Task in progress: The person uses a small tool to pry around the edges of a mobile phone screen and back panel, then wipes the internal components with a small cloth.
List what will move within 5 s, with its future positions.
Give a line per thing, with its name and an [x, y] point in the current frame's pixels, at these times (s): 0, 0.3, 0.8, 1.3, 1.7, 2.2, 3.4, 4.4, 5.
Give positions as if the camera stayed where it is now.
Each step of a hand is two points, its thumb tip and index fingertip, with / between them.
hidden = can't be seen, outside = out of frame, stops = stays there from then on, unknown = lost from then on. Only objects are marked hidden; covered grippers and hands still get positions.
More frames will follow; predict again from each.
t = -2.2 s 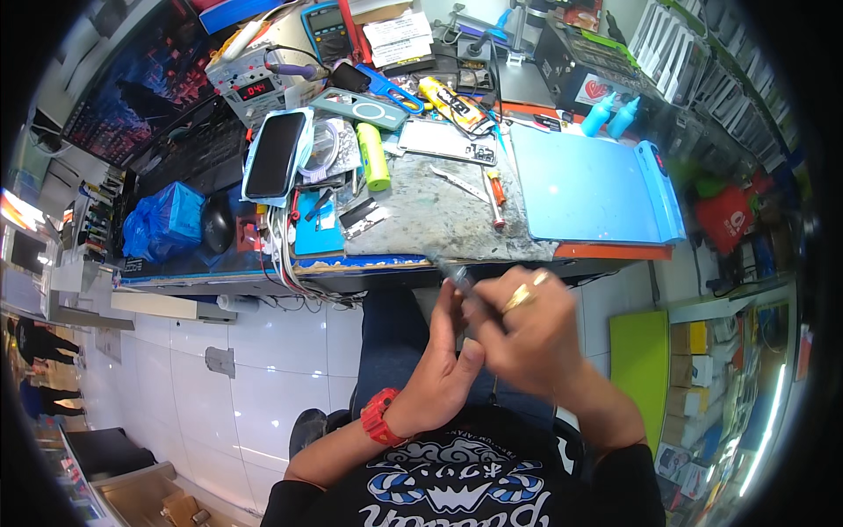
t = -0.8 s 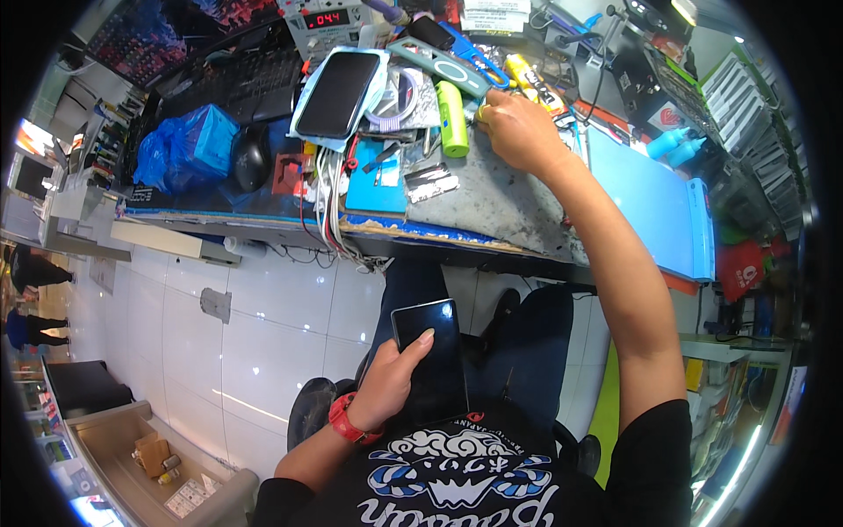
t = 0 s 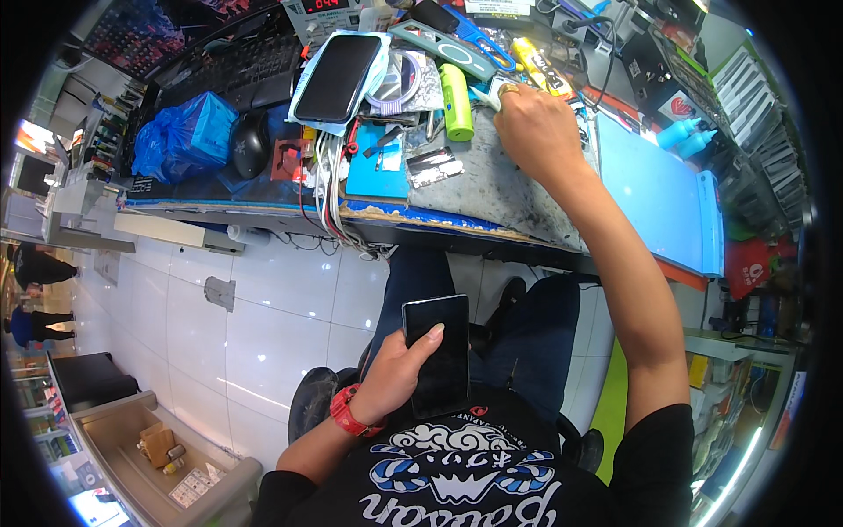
black smartphone: [439, 353] [449, 358] [495, 377] [494, 381] [497, 377] [501, 374] [495, 374] [495, 379] [508, 381]
thin white plastic pry card: [493, 95] [538, 112] [591, 341] [578, 362] [578, 342] [540, 355] [522, 367] [518, 371] [538, 380]
left hand: [435, 332]/[449, 334] [455, 340]/[459, 344] [498, 370]/[501, 366] [502, 376]/[504, 375] [505, 372]/[507, 372] [512, 373]/[509, 372] [511, 383]/[498, 387] [511, 392]/[498, 392] [518, 397]/[511, 383]
right hand: [510, 111]/[513, 111] [540, 121]/[537, 114] [603, 340]/[609, 324] [587, 344]/[580, 335] [575, 347]/[568, 314] [546, 358]/[553, 356] [533, 372]/[536, 364] [530, 383]/[534, 366] [558, 381]/[554, 374]

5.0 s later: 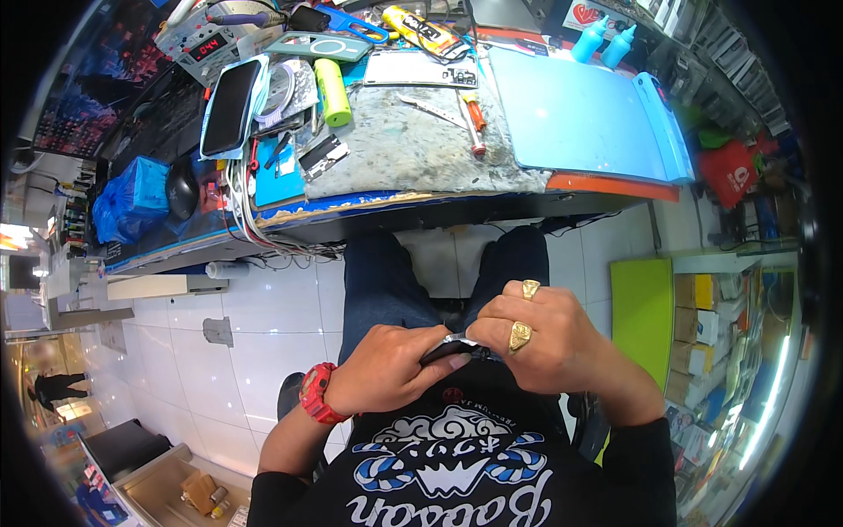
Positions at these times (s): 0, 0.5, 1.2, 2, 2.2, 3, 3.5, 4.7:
black smartphone: [448, 349] [410, 340] [414, 351] [411, 349] [412, 349] [409, 345] [385, 361] [368, 355]
thin white plastic pry card: [466, 341] hidden hidden hidden hidden [431, 334] [405, 356] [391, 352]
left hand: [462, 364]/[454, 350] [420, 350]/[418, 339] [419, 358]/[413, 349] [415, 351]/[405, 351] [414, 350]/[404, 351] [405, 341]/[398, 325] [391, 359]/[380, 342] [367, 358]/[356, 340]
right hand: [496, 338]/[481, 332] [438, 336]/[426, 331] [437, 344]/[425, 338] [442, 345]/[430, 338] [445, 345]/[435, 337] [444, 340]/[434, 332] [426, 356]/[410, 351] [398, 355]/[392, 347]

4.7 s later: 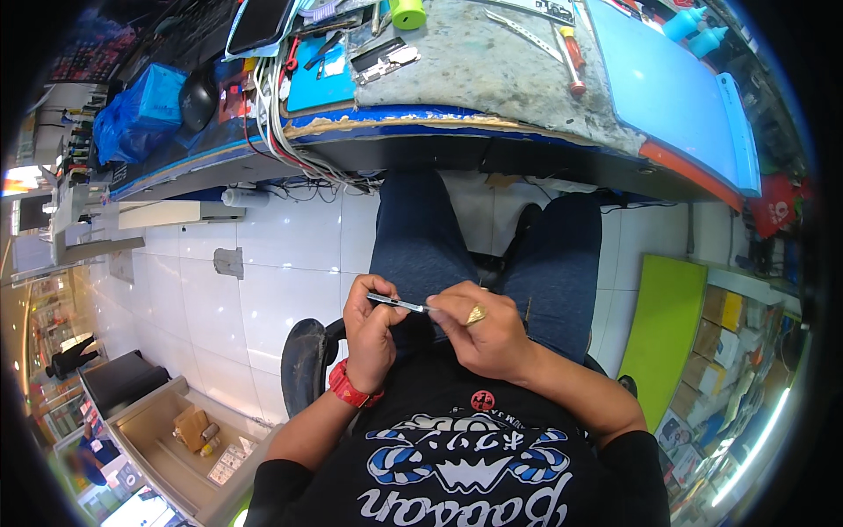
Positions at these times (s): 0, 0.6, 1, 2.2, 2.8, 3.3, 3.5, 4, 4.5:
thin white plastic pry card: [432, 310] [429, 320] [430, 322] [420, 330] [419, 326] [417, 329] [416, 331] [419, 331] [427, 339]
left hand: [397, 311]/[387, 288] [400, 315]/[390, 293] [404, 316]/[392, 292] [397, 323]/[384, 294] [395, 323]/[385, 294] [391, 323]/[383, 293] [386, 323]/[380, 294] [384, 321]/[380, 294] [398, 332]/[390, 302]
right hand: [439, 314]/[435, 303] [443, 328]/[438, 317] [449, 331]/[435, 317] [436, 339]/[431, 325] [435, 335]/[427, 324] [430, 337]/[427, 329] [431, 338]/[427, 331] [438, 341]/[434, 333] [440, 346]/[436, 336]

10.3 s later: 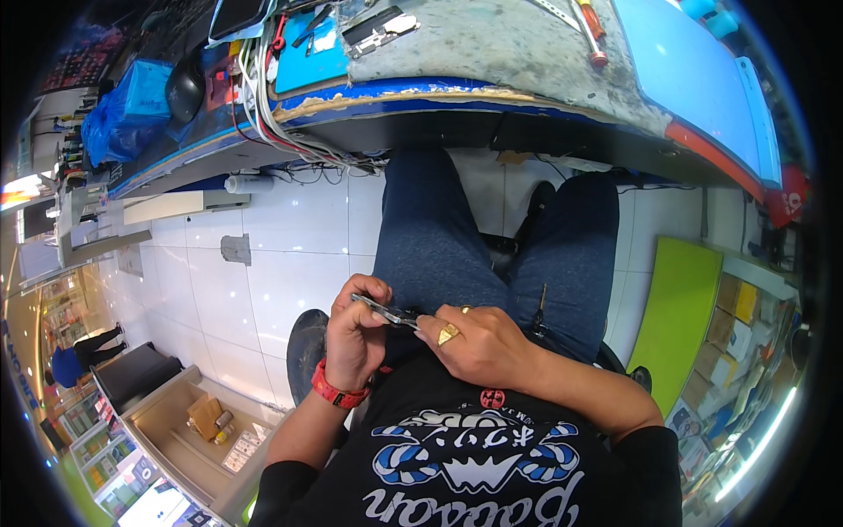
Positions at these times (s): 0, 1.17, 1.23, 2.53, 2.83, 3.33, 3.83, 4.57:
black smartphone: [389, 314] [385, 311] [384, 311] [381, 312] [380, 313] [380, 311] [388, 308] [441, 317]
thin white plastic pry card: [415, 329] hidden hidden hidden hidden hidden hidden [491, 333]
left hand: [378, 319]/[376, 294] [362, 312]/[367, 288] [362, 312]/[367, 288] [352, 311]/[357, 288] [356, 317]/[362, 291] [356, 314]/[362, 289] [362, 300]/[368, 280] [397, 249]/[446, 231]
right hand: [426, 338]/[426, 321] [434, 339]/[435, 333] [433, 339]/[435, 334] [423, 337]/[425, 331] [422, 341]/[424, 332] [427, 338]/[428, 328] [439, 331]/[442, 325] [484, 322]/[485, 339]

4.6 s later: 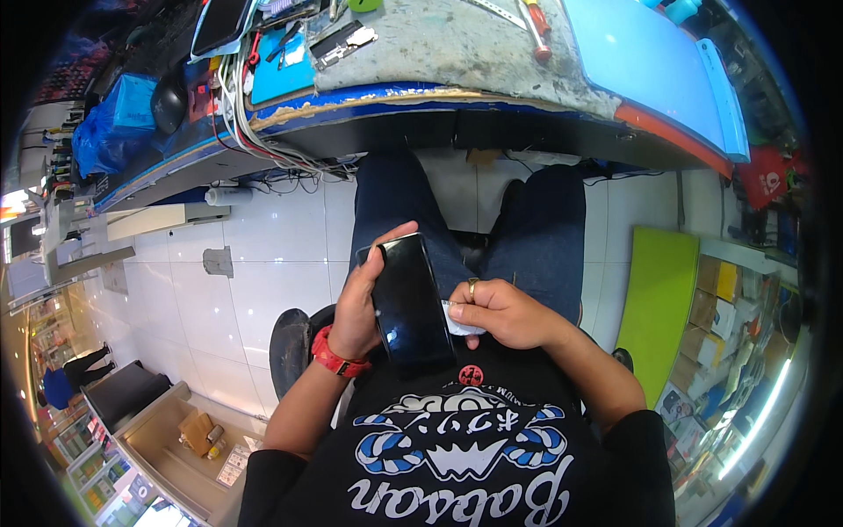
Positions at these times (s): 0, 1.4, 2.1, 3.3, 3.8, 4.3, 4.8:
black smartphone: [410, 304] [393, 322] [384, 330] [394, 350] [365, 356] [378, 353] [375, 341]
thin white plastic pry card: [460, 319] [458, 352] [469, 321] [453, 376] [443, 374] [449, 378] [457, 356]
left hand: [364, 242]/[411, 225] [299, 297]/[375, 244] [277, 305]/[362, 246] [298, 347]/[387, 280] [258, 340]/[344, 302] [285, 342]/[355, 298] [271, 327]/[328, 274]
right hand: [452, 309]/[455, 326] [458, 352]/[464, 358] [475, 322]/[471, 327] [454, 385]/[459, 381] [449, 384]/[461, 379] [455, 385]/[466, 384] [462, 360]/[471, 363]

